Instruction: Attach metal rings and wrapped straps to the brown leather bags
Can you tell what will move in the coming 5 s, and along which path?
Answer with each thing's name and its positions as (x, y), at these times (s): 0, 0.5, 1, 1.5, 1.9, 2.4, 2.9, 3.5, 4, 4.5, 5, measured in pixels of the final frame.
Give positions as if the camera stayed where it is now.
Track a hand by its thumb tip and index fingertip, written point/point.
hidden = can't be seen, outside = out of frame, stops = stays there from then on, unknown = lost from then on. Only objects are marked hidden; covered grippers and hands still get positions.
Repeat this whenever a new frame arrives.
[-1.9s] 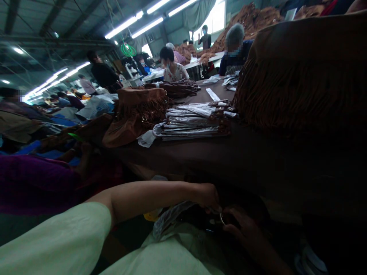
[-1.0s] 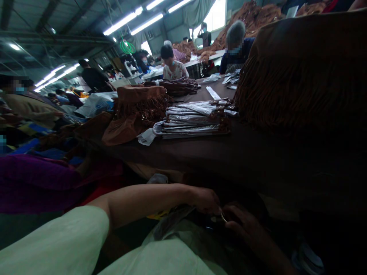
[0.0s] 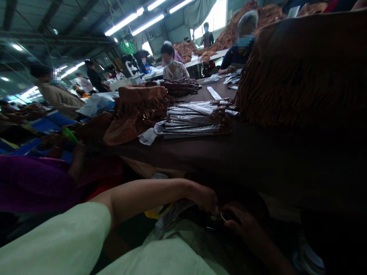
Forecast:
gold metal ring: (225, 215) (227, 217) (226, 214) (222, 205) (222, 204) (229, 208) (230, 212) (229, 209) (226, 206) (228, 201) (227, 207)
left hand: (218, 215)/(214, 214) (220, 222)/(212, 221) (222, 221)/(218, 218) (212, 207)/(209, 206) (216, 207)/(213, 207) (211, 218)/(210, 218) (214, 221)/(214, 219) (211, 214)/(208, 215) (213, 196)/(213, 196) (218, 201)/(216, 204) (218, 206)/(221, 206)

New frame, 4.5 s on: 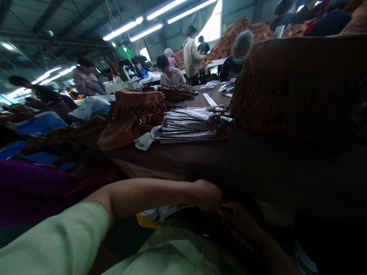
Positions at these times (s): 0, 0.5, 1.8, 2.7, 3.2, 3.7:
left hand: (215, 208)/(213, 211) (215, 213)/(218, 213) (222, 225)/(218, 219) (221, 202)/(218, 203) (217, 212)/(216, 214) (212, 211)/(212, 214)
right hand: (217, 208)/(221, 218) (223, 217)/(226, 225) (226, 226)/(224, 221) unknown

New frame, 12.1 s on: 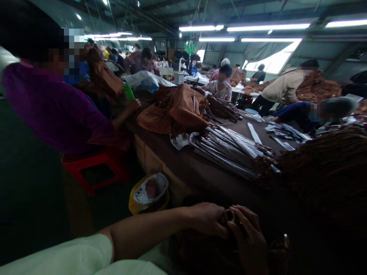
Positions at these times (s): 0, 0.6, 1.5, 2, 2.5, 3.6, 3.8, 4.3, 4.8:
brown fringed leather bag: (218, 248) (217, 251) (218, 258) (216, 257) (215, 255) (214, 252) stops
gold metal ring: (229, 216) (228, 218) (230, 229) (229, 226) (225, 222) (222, 219) stops
left hand: (230, 239)/(222, 230) (225, 240)/(216, 233) (224, 245)/(221, 226) (228, 246)/(222, 233) (220, 244)/(215, 234) (217, 244)/(212, 233) (216, 248)/(211, 235) (217, 244)/(214, 234) (218, 245)/(213, 236)
right hand: (232, 220)/(231, 209) (229, 221)/(227, 209) (235, 226)/(231, 230) (230, 229)/(225, 223) (229, 222)/(225, 211) (221, 224)/(223, 212) (222, 225)/(221, 215) (221, 223)/(224, 210) (224, 228)/(223, 216)

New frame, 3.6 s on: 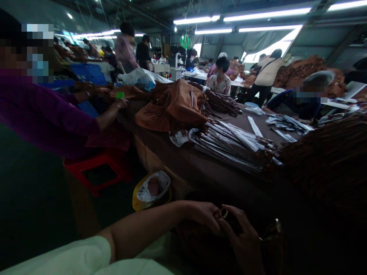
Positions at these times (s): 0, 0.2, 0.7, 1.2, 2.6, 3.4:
brown fringed leather bag: (217, 246) (216, 247) (216, 245) (215, 247) (212, 253) (211, 246)
gold metal ring: (224, 213) (225, 216) (223, 213) (223, 214) (223, 224) (220, 215)
left hand: (219, 238)/(214, 228) (219, 243)/(213, 230) (219, 238)/(216, 229) (221, 240)/(215, 231) (216, 250)/(219, 232) (214, 240)/(207, 229)
right hand: (223, 218)/(225, 207) (224, 220)/(223, 210) (223, 218)/(225, 204) (226, 223)/(225, 211) (220, 228)/(223, 216) (219, 219)/(218, 209)

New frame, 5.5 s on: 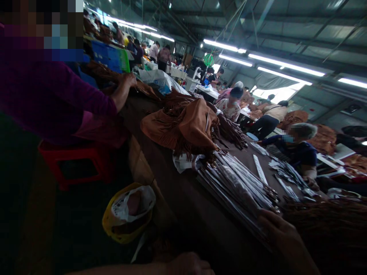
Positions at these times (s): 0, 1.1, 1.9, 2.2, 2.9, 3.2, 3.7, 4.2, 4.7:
gold metal ring: hidden (218, 262) (218, 262) (221, 260) outside outside outside outside outside
white-wrapped brown strap: (252, 210) (223, 216) (222, 224) (239, 237) (237, 264) (231, 271) outside outside outside
right hand: (258, 214)/(255, 210) (225, 221)/(224, 226) (228, 228)/(224, 221) (238, 239)/(241, 252) (234, 262)/outside (229, 269)/outside (222, 271)/outside (218, 271)/outside outside

